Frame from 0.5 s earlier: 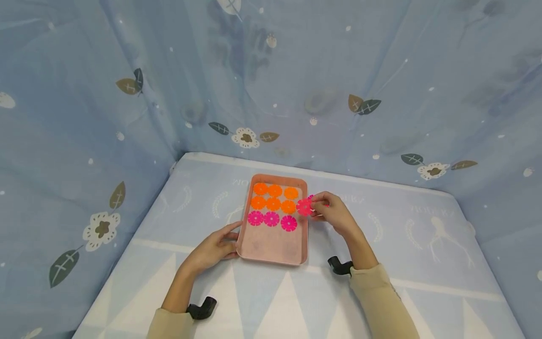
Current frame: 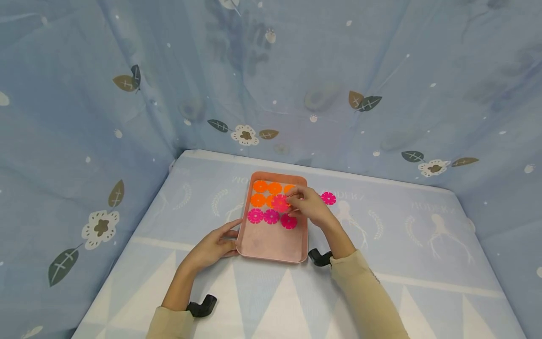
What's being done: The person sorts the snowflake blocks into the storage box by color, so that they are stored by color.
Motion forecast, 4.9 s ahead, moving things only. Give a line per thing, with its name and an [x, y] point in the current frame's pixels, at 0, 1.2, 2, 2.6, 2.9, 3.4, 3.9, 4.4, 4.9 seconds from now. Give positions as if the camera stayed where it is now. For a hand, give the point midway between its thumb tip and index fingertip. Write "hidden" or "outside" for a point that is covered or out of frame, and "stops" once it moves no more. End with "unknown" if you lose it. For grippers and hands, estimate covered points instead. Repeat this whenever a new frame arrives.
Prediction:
coral-pink snowflake block: [281, 203] [254, 236] stops
right hand: [283, 199] [252, 228] [279, 206] [318, 190] [328, 191] [329, 197] [330, 198] [334, 196] [330, 191]

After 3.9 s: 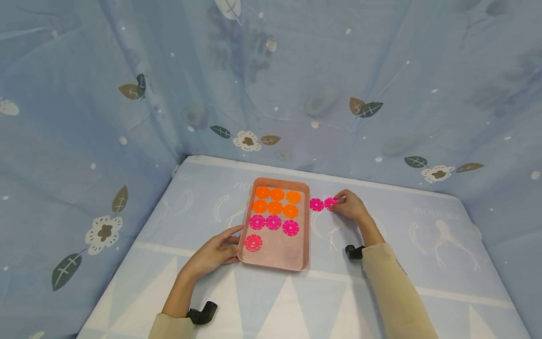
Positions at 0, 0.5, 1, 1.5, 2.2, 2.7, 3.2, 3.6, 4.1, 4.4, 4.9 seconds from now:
magenta snowflake block: [331, 203] [332, 205] [329, 201] [307, 202] [271, 220] [271, 240] [271, 245] stops
right hand: [332, 204] [336, 201] [332, 197] [309, 194] [271, 211] [268, 230] [272, 227] [287, 212] [311, 196] [317, 194] [318, 200]

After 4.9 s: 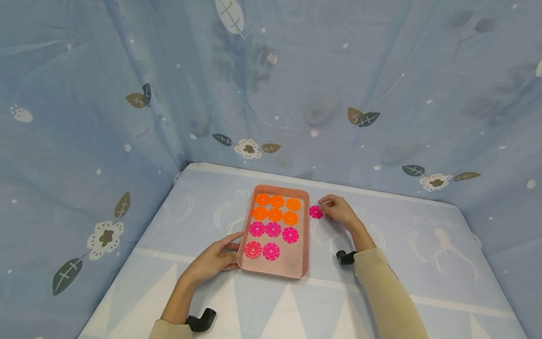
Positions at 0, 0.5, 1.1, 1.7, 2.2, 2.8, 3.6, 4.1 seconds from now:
magenta snowflake block: [316, 212] [316, 211] [316, 212] [317, 212] [318, 209] [303, 211] [280, 239] [287, 254]
right hand: [317, 206] [315, 212] [317, 210] [320, 206] [320, 203] [304, 204] [277, 230] [282, 246]

